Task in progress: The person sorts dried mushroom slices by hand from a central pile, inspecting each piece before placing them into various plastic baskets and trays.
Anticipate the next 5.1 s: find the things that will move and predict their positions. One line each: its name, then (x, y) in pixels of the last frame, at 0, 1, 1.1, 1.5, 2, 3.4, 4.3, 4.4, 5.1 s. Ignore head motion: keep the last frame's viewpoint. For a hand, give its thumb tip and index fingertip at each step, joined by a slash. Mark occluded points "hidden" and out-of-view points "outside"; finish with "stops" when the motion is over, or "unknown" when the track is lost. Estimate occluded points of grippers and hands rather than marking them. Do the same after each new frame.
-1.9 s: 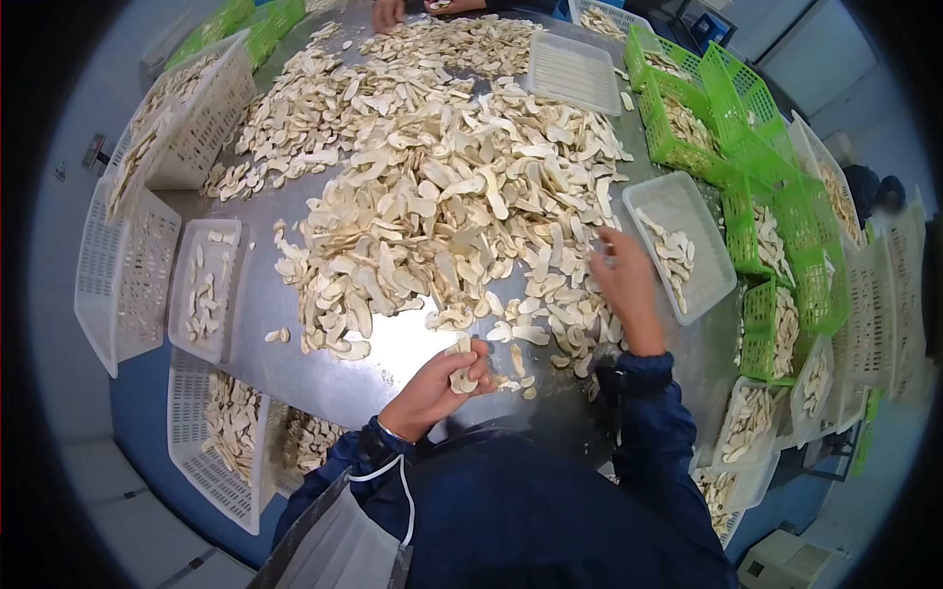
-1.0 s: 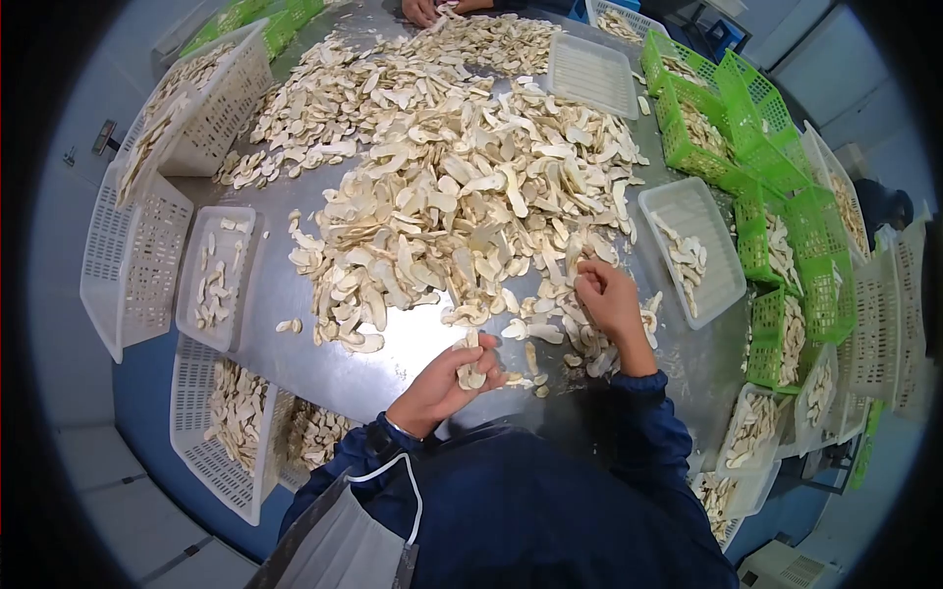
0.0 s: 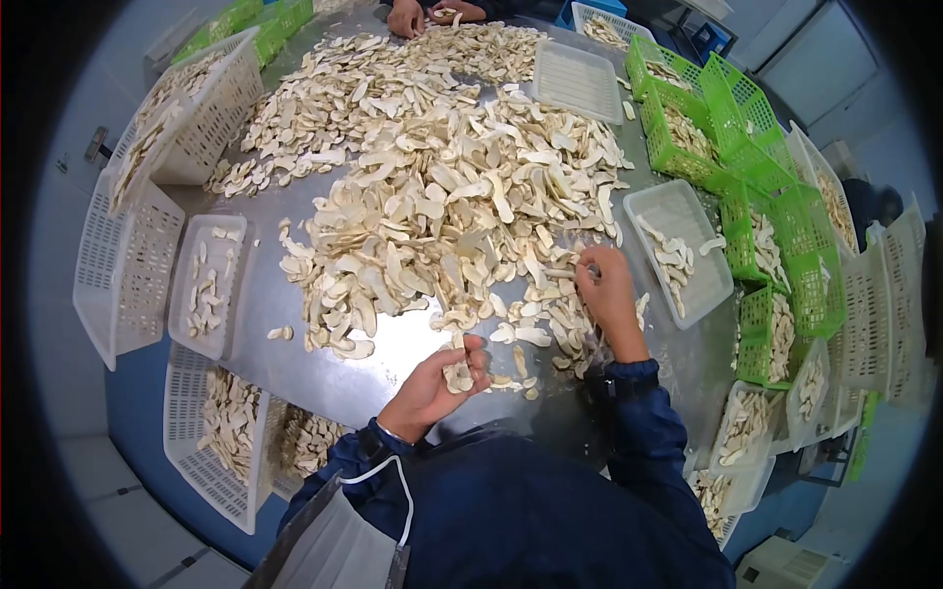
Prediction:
right hand: (583, 270)/(585, 262) (671, 201)/(666, 197) (599, 253)/(601, 232) (584, 289)/(592, 282) (533, 313)/(539, 296) (614, 304)/(609, 298) (650, 304)/(653, 286) (608, 321)/(613, 298) (644, 330)/(642, 322)

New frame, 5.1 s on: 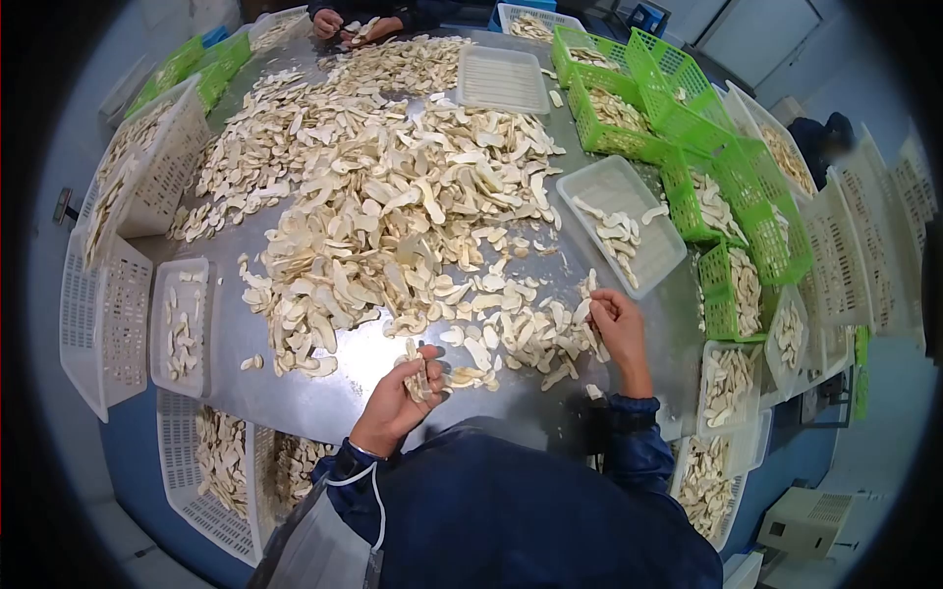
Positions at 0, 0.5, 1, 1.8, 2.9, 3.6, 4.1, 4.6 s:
small stack of dried mushroom slices: (415, 380) (409, 373) (453, 372) (401, 374) (390, 380) (376, 389) (403, 377) (425, 367)
left hand: (418, 362)/(433, 353) (410, 355)/(425, 345) (460, 356)/(473, 348) (402, 353)/(413, 344) (389, 360)/(399, 349) (373, 371)/(385, 362) (404, 357)/(415, 349) (429, 347)/(441, 336)
right hand: (594, 305)/(591, 297) (619, 364)/(624, 351) (615, 357)/(617, 352) (594, 393)/(603, 384) (576, 337)/(581, 323) (544, 314)/(546, 305) (472, 395)/(466, 381) (560, 284)/(564, 264)

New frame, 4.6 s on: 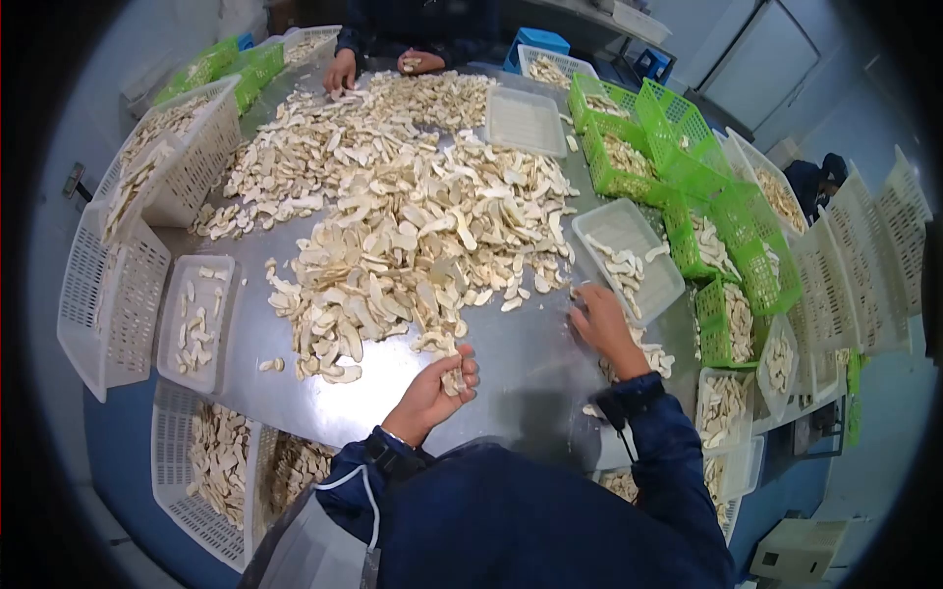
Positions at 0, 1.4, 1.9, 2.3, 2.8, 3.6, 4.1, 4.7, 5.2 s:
small stack of dried mushroom slices: (452, 378) (452, 378) (452, 380) (455, 374) (459, 376) (451, 368) (445, 369) (442, 368) (405, 374)
large wide mushroom slice: hidden hidden hidden hidden hidden hidden hidden (500, 290) (428, 333)
left hand: (457, 359)/(468, 351) (456, 360)/(472, 353) (453, 360)/(469, 353) (458, 367)/(469, 345) (459, 366)/(465, 338) (445, 360)/(451, 331) (443, 358)/(452, 337) (454, 360)/(455, 343) (421, 364)/(415, 349)
right hand: (575, 311)/(579, 293) (518, 308)/(522, 295) (504, 333)/(516, 322) (500, 318)/(500, 304) (515, 320)/(506, 307) (499, 258)/(518, 225) (526, 249)/(530, 251) (506, 313)/(506, 314) (475, 282)/(483, 268)

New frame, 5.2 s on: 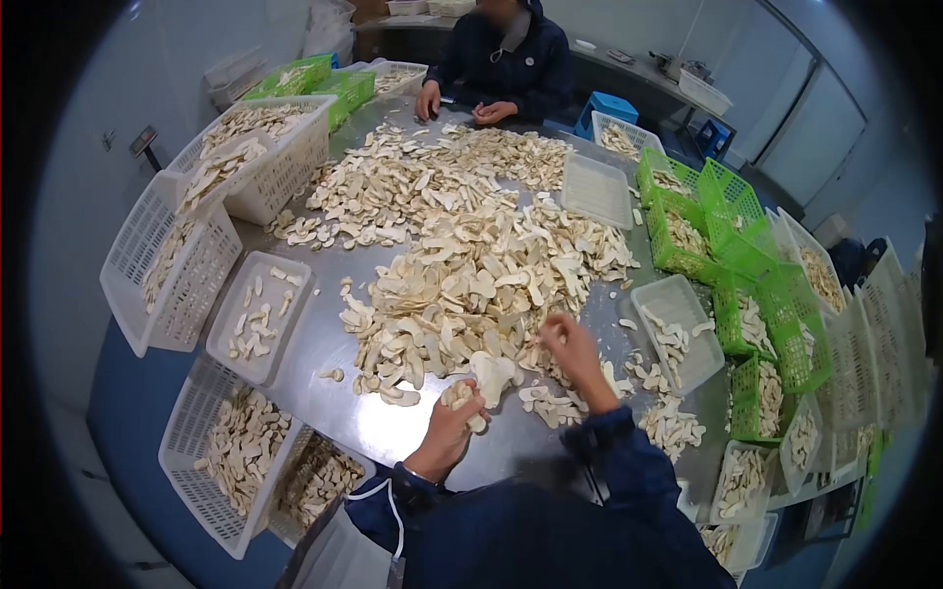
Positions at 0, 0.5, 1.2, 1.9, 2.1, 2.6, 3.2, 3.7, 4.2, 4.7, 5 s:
small stack of dried mushroom slices: (466, 406) (470, 401) (229, 234) (442, 333) (505, 396) (508, 413) (506, 420) (498, 415) (499, 416) (518, 421) (514, 420)
large wide mushroom slice: (494, 374) (495, 368) (228, 198) hidden hidden hidden hidden hidden hidden hidden hidden
left hand: (483, 400)/(478, 386) (484, 394)/(480, 380) (229, 216)/(229, 214) (467, 328)/(467, 316) (528, 387)/(529, 380) (527, 405)/(527, 397) (520, 403)/(524, 398) (510, 401)/(512, 397) (510, 401)/(512, 397) (533, 407)/(537, 401) (527, 406)/(533, 402)
right hand: (542, 335)/(550, 324) (569, 328)/(561, 340) (564, 373)/(558, 389) (561, 384)/(562, 394) (547, 393)/(552, 389) (565, 395)/(564, 400) (603, 407)/(602, 410) (642, 399)/(649, 395) (638, 387)/(646, 378) (627, 397)/(622, 397) (636, 395)/(624, 399)

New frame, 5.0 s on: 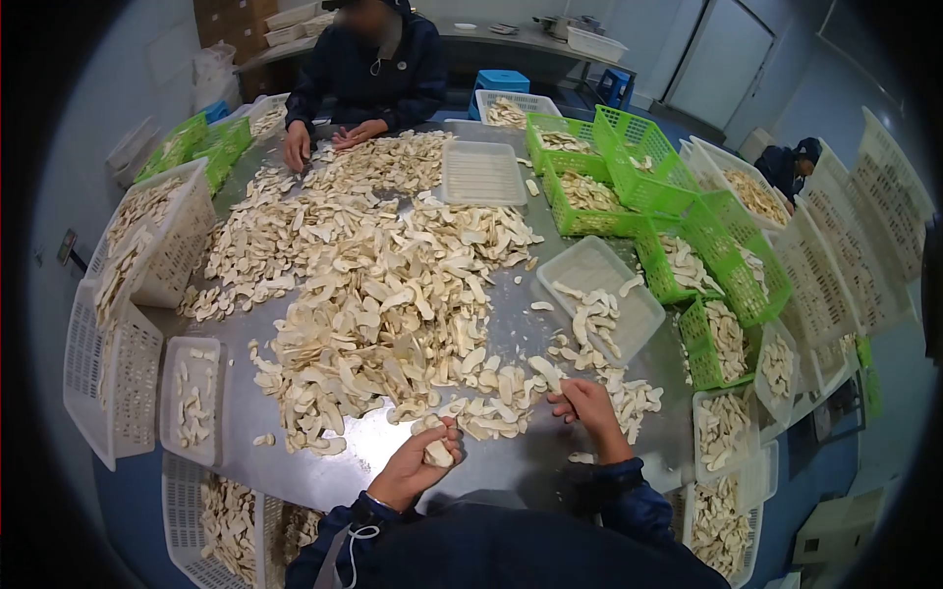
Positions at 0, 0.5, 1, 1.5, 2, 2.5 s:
right hand: (564, 383)/(555, 390) (559, 384)/(555, 371) (563, 385)/(563, 375) (538, 408)/(534, 400) (563, 386)/(562, 364) (539, 403)/(540, 374)

